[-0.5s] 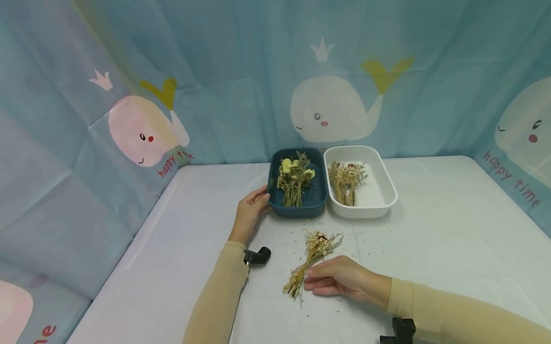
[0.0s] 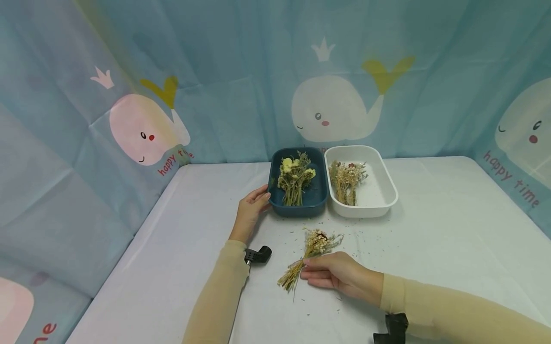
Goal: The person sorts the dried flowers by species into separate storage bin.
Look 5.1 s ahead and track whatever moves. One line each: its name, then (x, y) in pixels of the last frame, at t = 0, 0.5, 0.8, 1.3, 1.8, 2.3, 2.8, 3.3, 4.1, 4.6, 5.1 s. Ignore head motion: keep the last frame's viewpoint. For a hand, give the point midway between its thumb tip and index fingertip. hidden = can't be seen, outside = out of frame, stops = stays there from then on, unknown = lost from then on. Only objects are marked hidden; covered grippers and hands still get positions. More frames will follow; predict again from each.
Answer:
bunch of dried white flowers: (307, 256) (306, 253) (304, 250) (304, 250) (302, 249) (304, 248) (308, 250) (311, 255) (315, 262) (321, 255) (322, 245)
right hand: (296, 265) (297, 257) (298, 254) (284, 258) (281, 262) (285, 263) (292, 268) (297, 275) (309, 288) (315, 282) (316, 270)

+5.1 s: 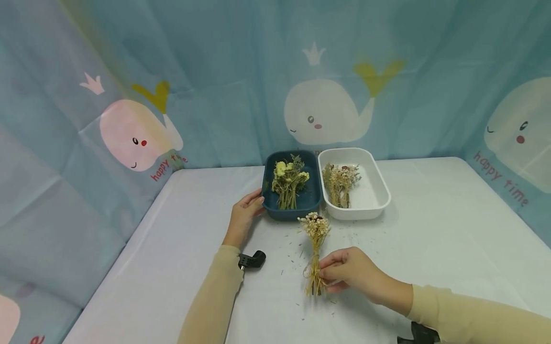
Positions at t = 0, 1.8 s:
bunch of dried white flowers: (316, 248) (339, 188)
right hand: (310, 273) (335, 202)

